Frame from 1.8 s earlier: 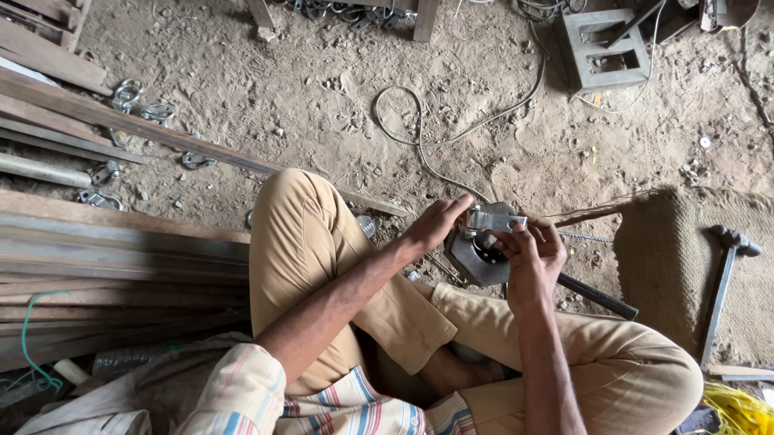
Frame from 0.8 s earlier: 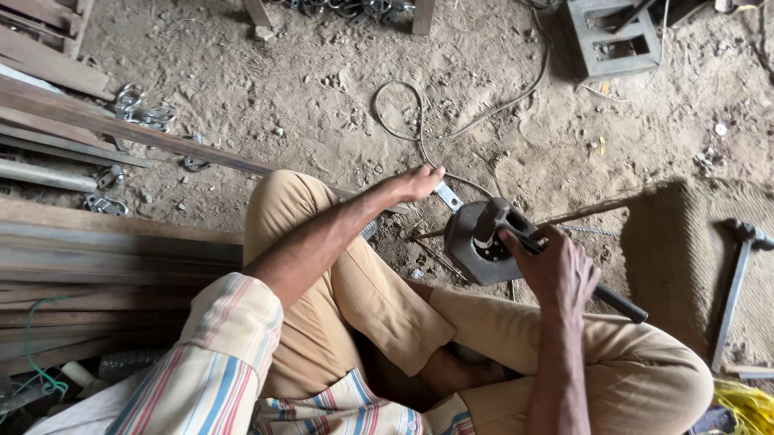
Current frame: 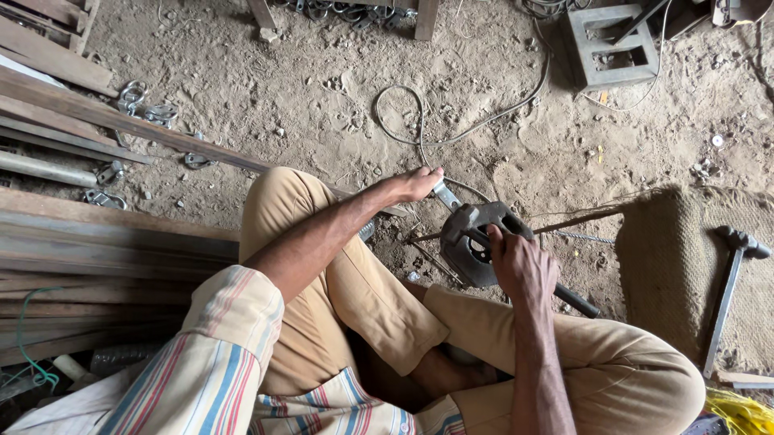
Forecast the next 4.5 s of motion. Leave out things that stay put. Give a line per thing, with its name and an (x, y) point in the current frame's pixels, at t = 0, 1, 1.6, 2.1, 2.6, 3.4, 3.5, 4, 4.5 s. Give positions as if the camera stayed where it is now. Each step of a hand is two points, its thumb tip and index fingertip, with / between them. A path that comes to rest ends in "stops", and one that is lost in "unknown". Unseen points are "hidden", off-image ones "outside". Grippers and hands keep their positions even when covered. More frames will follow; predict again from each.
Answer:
silver metal pulley bracket with hook: (441, 191) (443, 193) (443, 193) (441, 193) (448, 193) (449, 197) (450, 198) (448, 193) (455, 199)
ball-peen hammer with dark handle: (476, 234) (475, 222) (477, 219) (482, 217) (518, 203) (485, 218) (488, 215) stops
left hand: (438, 169)/(428, 174) (439, 180)/(435, 198) (440, 180)/(435, 197) (437, 178)/(433, 195) (450, 167)/(450, 193) (456, 175)/(460, 198) (454, 180)/(454, 186) (450, 182)/(437, 183) (454, 186)/(439, 176)
right hand: (487, 229)/(503, 249) (481, 236)/(491, 228) (486, 229)/(496, 224) (489, 230)/(494, 228) (518, 220)/(519, 219) (493, 231)/(496, 222) (496, 231)/(498, 223) (495, 226)/(498, 211) (500, 227)/(501, 211)

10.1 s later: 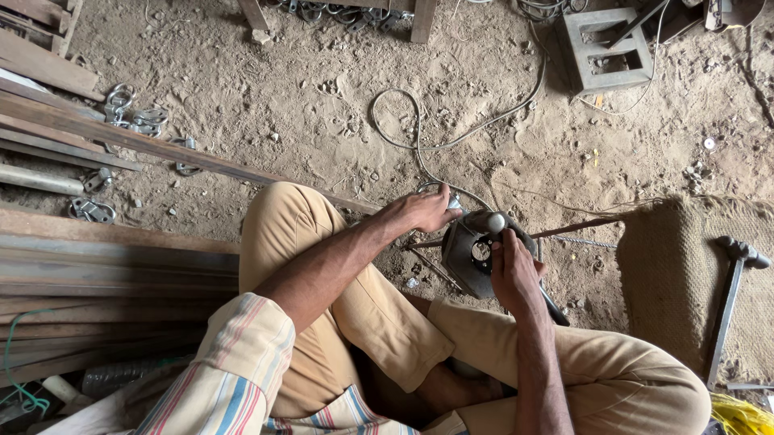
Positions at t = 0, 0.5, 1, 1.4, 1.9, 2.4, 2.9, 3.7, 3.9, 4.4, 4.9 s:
left hand: (458, 212)/(441, 182) (458, 211)/(442, 182) (458, 212)/(441, 182) (459, 211)/(442, 182) (459, 211)/(442, 181) (459, 208)/(441, 179) (459, 200)/(442, 175) stops
right hand: (498, 244)/(499, 236) (500, 244)/(499, 235) (500, 244)/(499, 235) (500, 244)/(499, 236) (500, 243)/(499, 236) (498, 241)/(499, 232) (496, 240)/(503, 223) (509, 233)/(511, 230) (502, 234)/(506, 223) (494, 238)/(503, 220) (493, 240)/(500, 221)

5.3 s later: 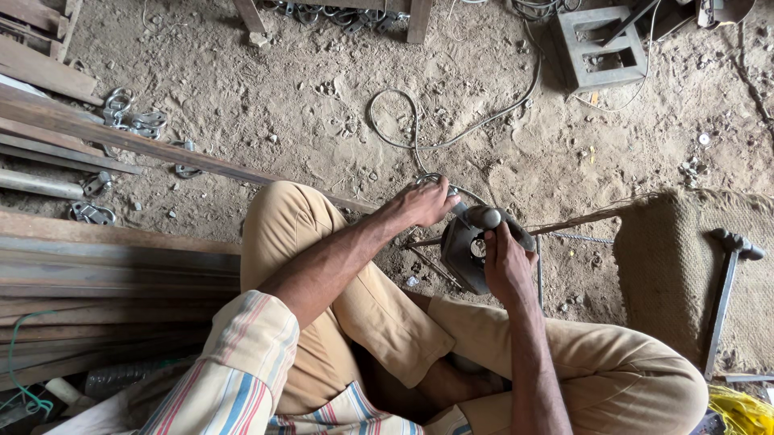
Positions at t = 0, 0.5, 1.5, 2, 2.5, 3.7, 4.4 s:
ball-peen hammer with dark handle: (490, 224) (490, 223) (490, 223) (491, 224) (491, 223) (503, 215) (497, 221)

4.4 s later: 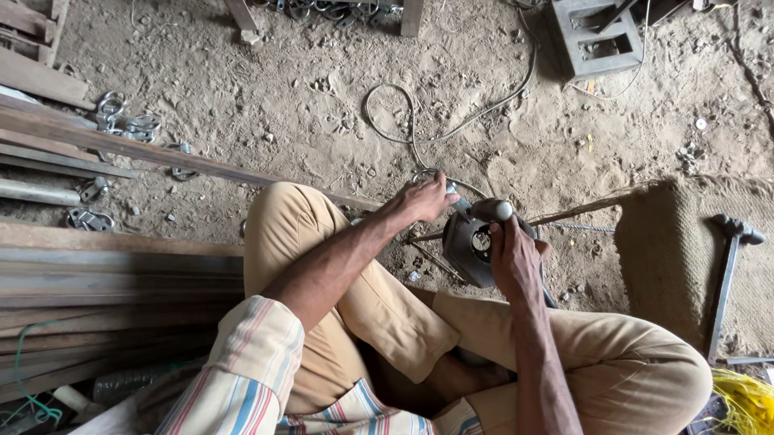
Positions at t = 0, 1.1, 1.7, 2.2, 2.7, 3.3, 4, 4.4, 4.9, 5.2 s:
left hand: (453, 197)/(434, 179) (455, 195)/(437, 178) (454, 195)/(437, 177) (455, 195)/(437, 172) (455, 195)/(438, 172) (457, 194)/(440, 174) (457, 195)/(441, 170) (457, 195)/(440, 179) (461, 193)/(444, 189) (467, 195)/(450, 183)

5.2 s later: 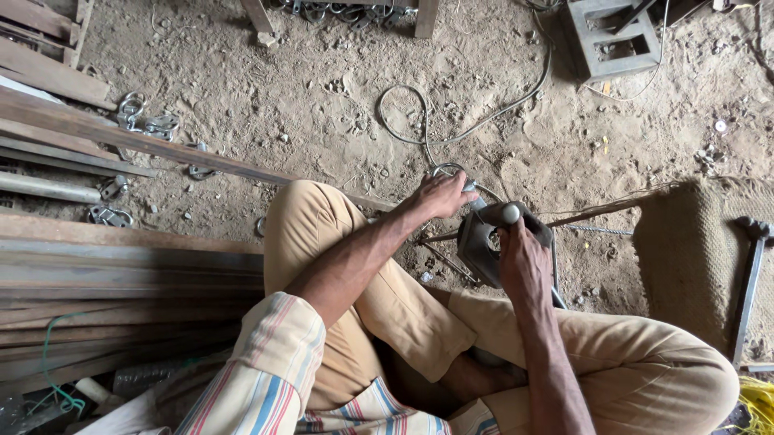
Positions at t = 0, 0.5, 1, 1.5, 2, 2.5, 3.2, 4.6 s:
left hand: (475, 195)/(457, 184) (473, 192)/(457, 182) (467, 182)/(452, 161) (469, 186)/(455, 179) (470, 190)/(454, 172) stops

